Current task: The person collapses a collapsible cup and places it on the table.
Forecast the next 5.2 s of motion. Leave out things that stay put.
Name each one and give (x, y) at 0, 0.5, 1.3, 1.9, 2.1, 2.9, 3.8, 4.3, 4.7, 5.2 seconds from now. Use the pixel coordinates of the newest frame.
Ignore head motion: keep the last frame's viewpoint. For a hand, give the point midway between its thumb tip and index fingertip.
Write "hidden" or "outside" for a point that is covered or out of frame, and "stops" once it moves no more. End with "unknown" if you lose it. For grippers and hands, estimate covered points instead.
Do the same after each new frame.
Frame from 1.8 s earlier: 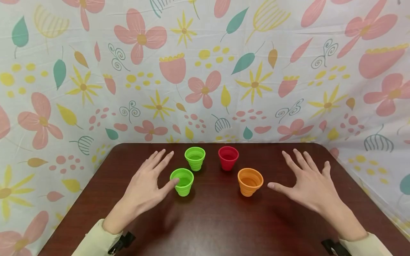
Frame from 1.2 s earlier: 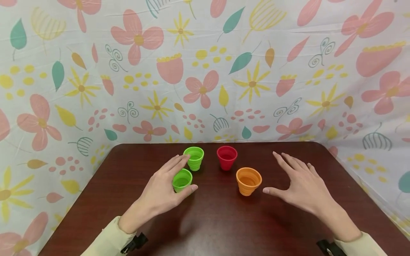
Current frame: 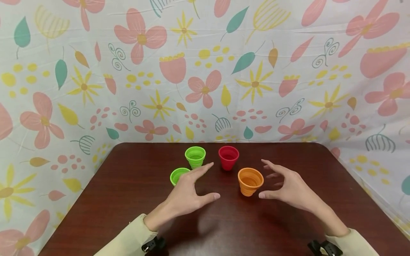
orange collapsible cup: (250, 182) (250, 182) (250, 182) (250, 181) (249, 182) (244, 184) (244, 186) (242, 186) (240, 185) (238, 185)
left hand: (224, 179) (233, 182) (243, 182) (249, 179) (249, 180) (247, 180) (246, 181) (243, 181) (241, 180) (239, 180)
right hand: (265, 176) (264, 177) (260, 179) (259, 179) (258, 179) (255, 182) (255, 182) (253, 182) (251, 182) (248, 182)

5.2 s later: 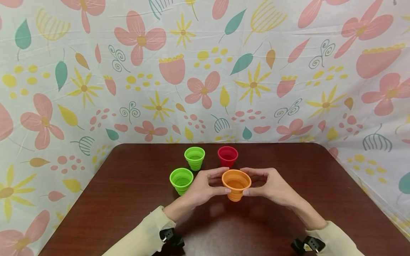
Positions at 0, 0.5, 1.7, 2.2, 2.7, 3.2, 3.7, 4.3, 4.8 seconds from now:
left hand: (237, 179) (234, 178) (232, 180) (231, 180) (230, 178) (231, 179) (230, 180) (229, 176) (228, 174)

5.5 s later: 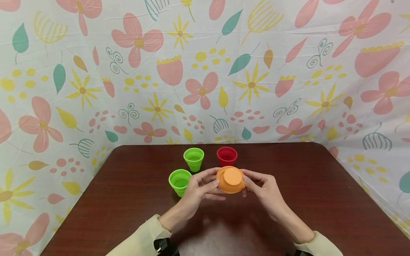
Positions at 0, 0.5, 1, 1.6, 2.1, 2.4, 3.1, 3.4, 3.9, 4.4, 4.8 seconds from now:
right hand: (246, 174) (244, 174) (242, 176) (242, 176) (239, 177) stops

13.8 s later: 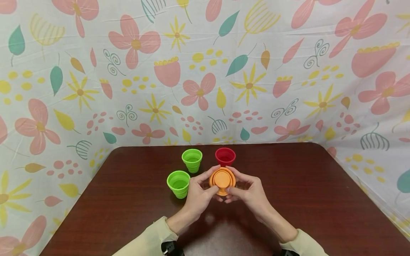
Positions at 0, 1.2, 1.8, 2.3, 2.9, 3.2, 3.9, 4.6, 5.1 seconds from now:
left hand: (226, 177) (227, 178) (227, 177) (228, 176) (229, 176) (230, 176) (232, 179) (233, 181) (234, 183)

